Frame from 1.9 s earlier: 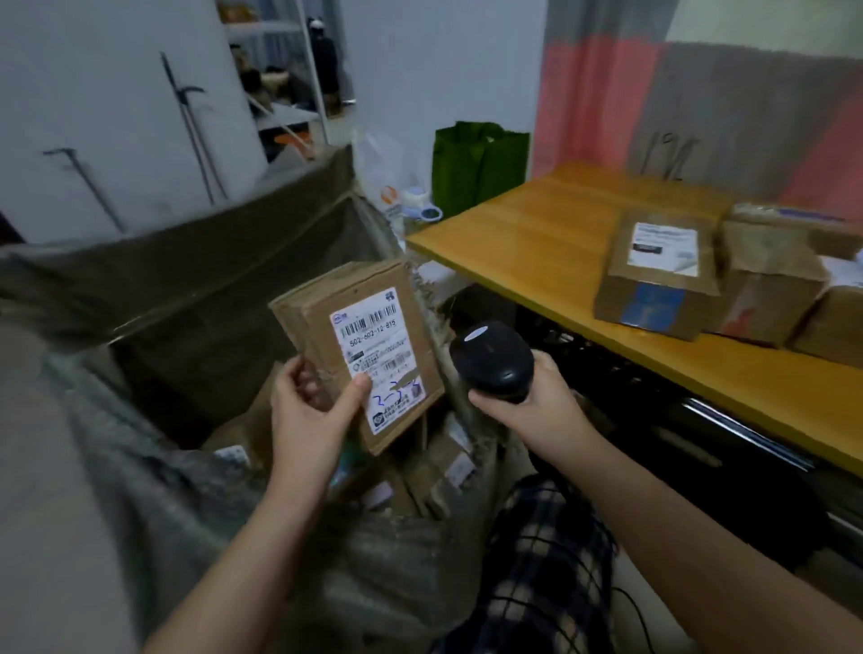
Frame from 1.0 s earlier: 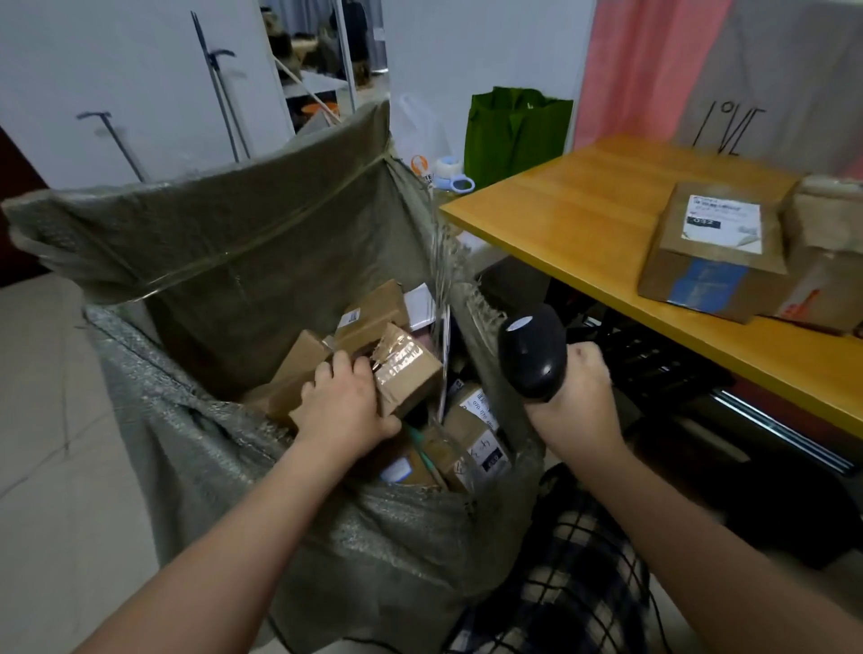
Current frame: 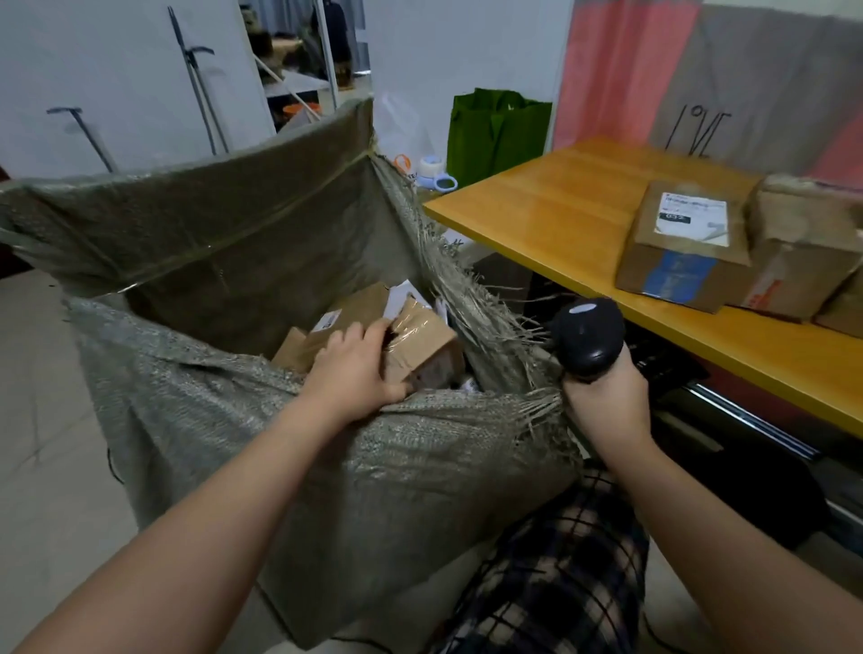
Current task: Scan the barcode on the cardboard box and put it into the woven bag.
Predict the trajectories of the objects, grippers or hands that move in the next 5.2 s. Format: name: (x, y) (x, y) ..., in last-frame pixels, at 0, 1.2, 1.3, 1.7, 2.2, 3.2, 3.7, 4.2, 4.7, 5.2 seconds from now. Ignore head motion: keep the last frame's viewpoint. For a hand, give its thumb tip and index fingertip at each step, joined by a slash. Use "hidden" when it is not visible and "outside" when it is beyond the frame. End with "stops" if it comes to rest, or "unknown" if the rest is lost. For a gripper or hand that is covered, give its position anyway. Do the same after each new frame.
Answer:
black barcode scanner: (587, 340) (845, 303) (838, 294) (746, 273) (853, 231) (707, 269) (478, 292) (494, 291) (805, 281) outside
green woven bag: (303, 371) (406, 279) stops
cardboard box with blue handwriting on label: (415, 351) hidden hidden hidden hidden hidden (386, 385) (386, 385) hidden hidden
long cardboard box with blue tape, label 032: (685, 245) (699, 232) (697, 235) (669, 256) (703, 198) (600, 212) (349, 284) (350, 261) (364, 271) (364, 271)
small cardboard box with red-print tape, label 15H: (793, 253) (793, 253) (793, 253) (793, 253) (793, 253) (793, 253) (793, 253) (793, 253) (793, 253) (750, 252)
left hand: (413, 386)/(386, 320) (719, 240)/(672, 226) (688, 238)/(666, 234) (629, 250)/(619, 268) (652, 268)/(615, 208) (582, 282)/(547, 256) (341, 345)/(291, 282) (334, 293)/(310, 258) (680, 265)/(659, 223) outside/(779, 216)
right hand: (564, 362)/(586, 332) (779, 323)/(803, 309) (772, 310)/(795, 294) (696, 300)/(721, 272) (779, 253)/(807, 234) (654, 306)/(671, 266) (451, 322)/(464, 292) (466, 316)/(479, 293) (736, 300)/(766, 280) outside

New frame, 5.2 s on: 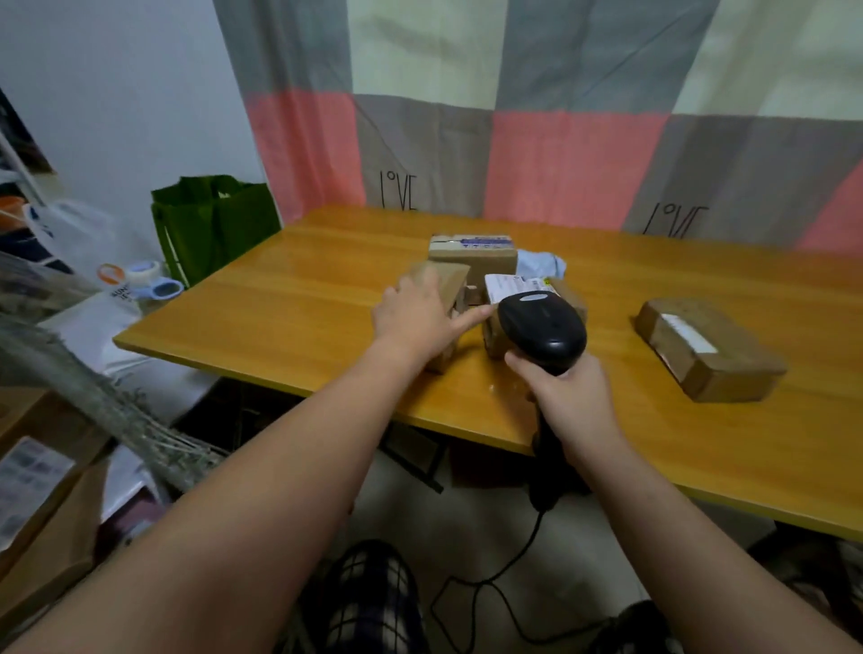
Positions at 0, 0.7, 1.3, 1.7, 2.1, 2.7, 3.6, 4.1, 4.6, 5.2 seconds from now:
black barcode scanner: (543, 333) (469, 355) (455, 351) (446, 345) (464, 346) (480, 394) (393, 409) (164, 508) (216, 487) (460, 383)
small cardboard box with red-print tape, label 15H: (440, 303) (384, 310) (380, 328) (402, 320) (409, 338) (410, 337) (319, 356) (13, 515) (158, 513) (134, 509)
left hand: (486, 309)/(431, 283) (360, 346)/(335, 337) (374, 388)/(309, 308) (401, 358)/(362, 313) (400, 354)/(376, 283) (383, 318)/(382, 284) (284, 385)/(255, 343) (27, 575)/outside (147, 507)/(103, 501) (372, 394)/(359, 368)
right hand: (502, 351)/(520, 330) (434, 376)/(441, 390) (417, 378)/(425, 350) (405, 376)/(432, 327) (425, 371)/(442, 334) (446, 424)/(460, 419) (358, 452)/(381, 392) (153, 556)/(165, 509) (202, 528)/(212, 509) (426, 410)/(443, 408)

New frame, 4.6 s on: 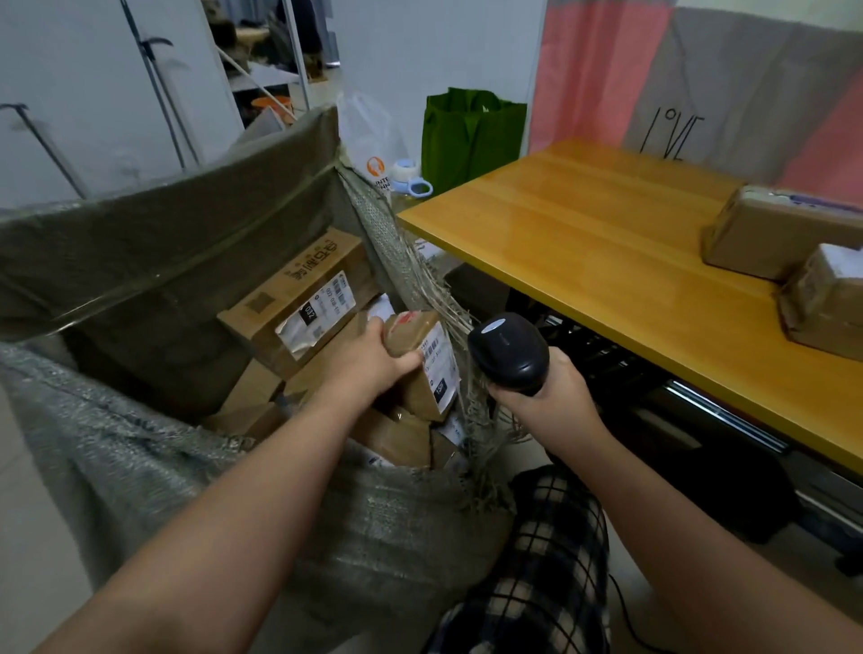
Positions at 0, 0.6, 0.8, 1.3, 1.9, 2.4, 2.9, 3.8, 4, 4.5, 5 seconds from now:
black barcode scanner: (510, 355) (821, 344) outside outside outside outside outside (679, 328) (488, 341) (340, 359) (439, 321)
crumpled cardboard box with yellow-marked label: (825, 301) (825, 301) (825, 301) (819, 343) (758, 325) (744, 292) (754, 286) (541, 293) (365, 329) (177, 373) (201, 395)
left hand: (421, 352)/(390, 336) (671, 326)/(656, 298) (834, 316)/(808, 277) outside (800, 299)/(771, 265) (777, 309)/(755, 223) (785, 322)/(751, 219) (564, 338)/(478, 242) (385, 373)/(303, 308) (203, 416)/(151, 354) (350, 335)/(341, 308)
right hand: (484, 383)/(509, 370) (755, 360)/(784, 365) outside outside outside outside outside (633, 355)/(646, 369) (457, 375)/(469, 358) (321, 395)/(342, 391) (413, 350)/(424, 336)

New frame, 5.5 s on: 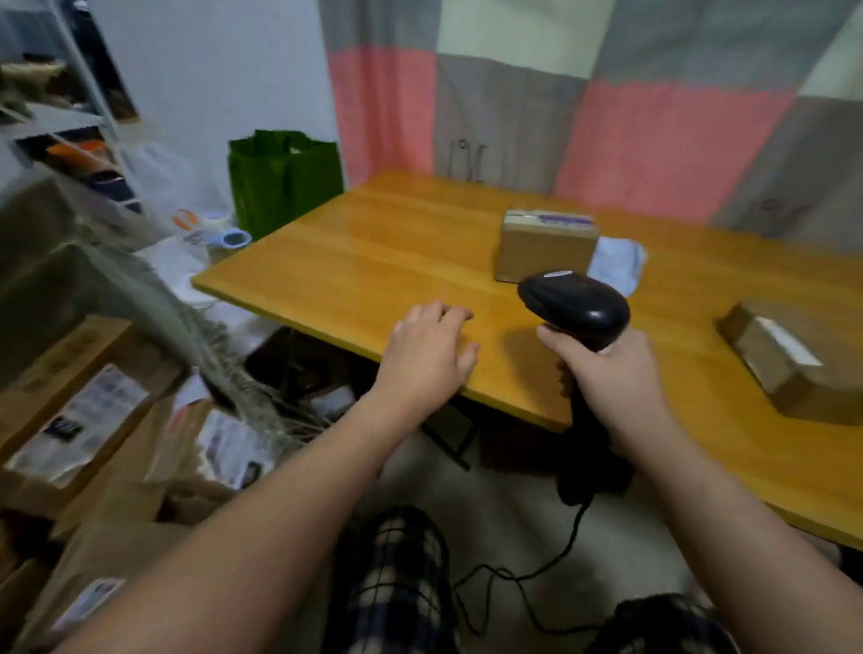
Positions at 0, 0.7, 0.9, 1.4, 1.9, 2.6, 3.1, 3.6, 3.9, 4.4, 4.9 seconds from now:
black barcode scanner: (577, 313) (681, 278) (663, 276) (656, 292) (627, 314) (637, 334) (629, 352) (535, 361) (344, 414) (137, 492) outside
green woven bag: (115, 405) (115, 405) (115, 405) (115, 405) (115, 405) (115, 405) (115, 405) (115, 405) (115, 405) (115, 405) outside
cardboard box marked 2-3-3: (546, 245) (532, 259) (536, 294) (536, 299) (526, 290) (509, 288) (508, 284) (444, 309) (259, 398) outside outside
left hand: (476, 337)/(468, 306) (538, 259)/(525, 250) (513, 255)/(486, 243) (525, 275)/(494, 259) (534, 259)/(515, 237) (518, 265)/(504, 243) (518, 262)/(504, 241) (430, 316)/(400, 282) (206, 451)/(135, 429) outside outside
right hand: (536, 327)/(553, 343) (646, 272)/(650, 274) (632, 268)/(629, 276) (616, 288)/(617, 278) (582, 324)/(599, 296) (599, 347)/(614, 373) (596, 374)/(608, 392) (503, 386)/(517, 402) (320, 452)/(341, 469) (111, 551)/(151, 543) outside

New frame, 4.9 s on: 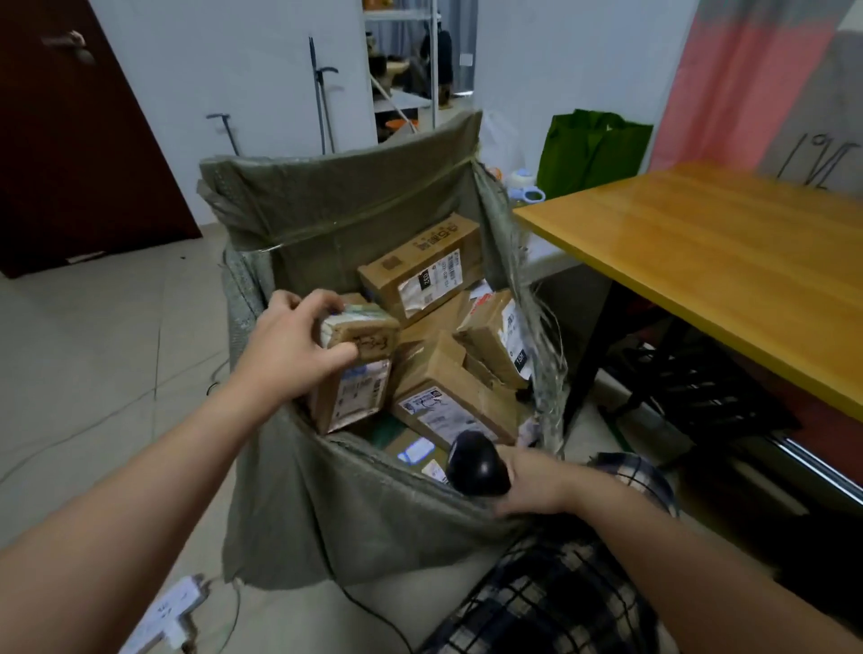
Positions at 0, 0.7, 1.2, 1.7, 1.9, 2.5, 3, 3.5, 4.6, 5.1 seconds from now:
black barcode scanner: (477, 465) (604, 290) (554, 319) (633, 333) (787, 331) outside outside outside outside outside
green woven bag: (378, 364) (397, 383) (393, 363) (382, 353) (410, 331) (664, 227) stops
left hand: (354, 342)/(344, 300) (476, 344)/(467, 343) (446, 280)/(434, 294) (542, 341)/(522, 352) (678, 322)/(651, 326) outside outside outside outside outside
right hand: (482, 510)/(467, 470) (549, 344)/(567, 325) (520, 364)/(538, 316) (595, 355)/(611, 333) (734, 338)/(743, 334) outside outside outside outside outside

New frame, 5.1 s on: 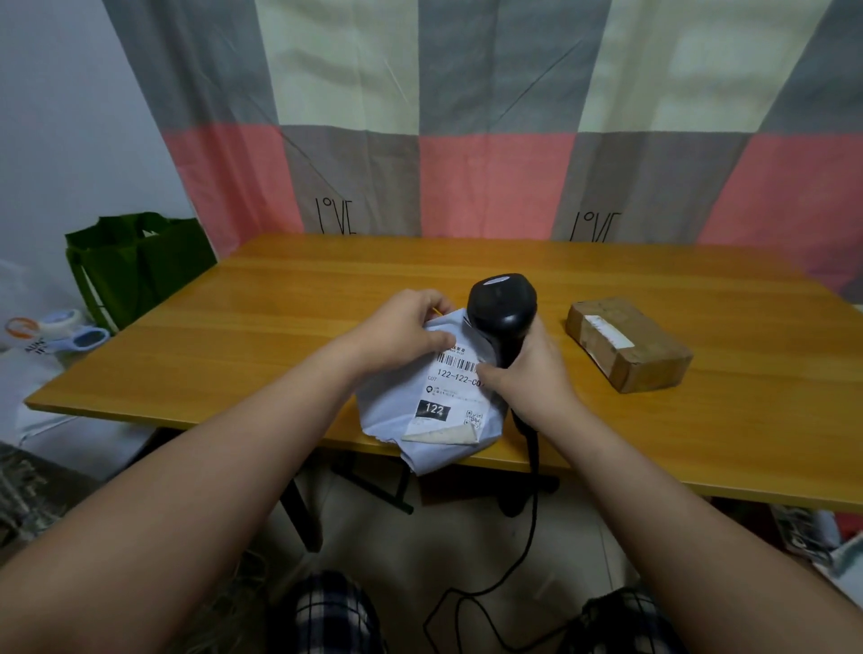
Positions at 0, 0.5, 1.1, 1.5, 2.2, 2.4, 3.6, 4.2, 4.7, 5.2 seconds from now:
black barcode scanner: (503, 314) (543, 301) (496, 353) (465, 358) outside outside (746, 365) (595, 358) (543, 343) (584, 346)
pale plastic mailer: (431, 391) (428, 374) (387, 345) (329, 366) outside outside hidden hidden hidden hidden
flat cardboard box with wraparound label: (628, 345) (628, 345) (628, 345) (628, 345) hidden hidden (634, 341) (497, 351) (462, 348) (488, 354)
left hand: (451, 338)/(456, 321) (440, 322)/(421, 326) (403, 293)/(404, 296) (379, 301)/(362, 311) outside outside (649, 377)/(636, 324) (534, 408)/(487, 362) (480, 353)/(453, 320) (438, 335)/(442, 330)
right hand: (474, 364)/(498, 313) (501, 323)/(520, 308) (475, 369)/(481, 385) (442, 382)/(450, 391) outside outside (706, 368)/(710, 382) (561, 368)/(557, 363) (510, 351)/(506, 352) (527, 359)/(538, 341)

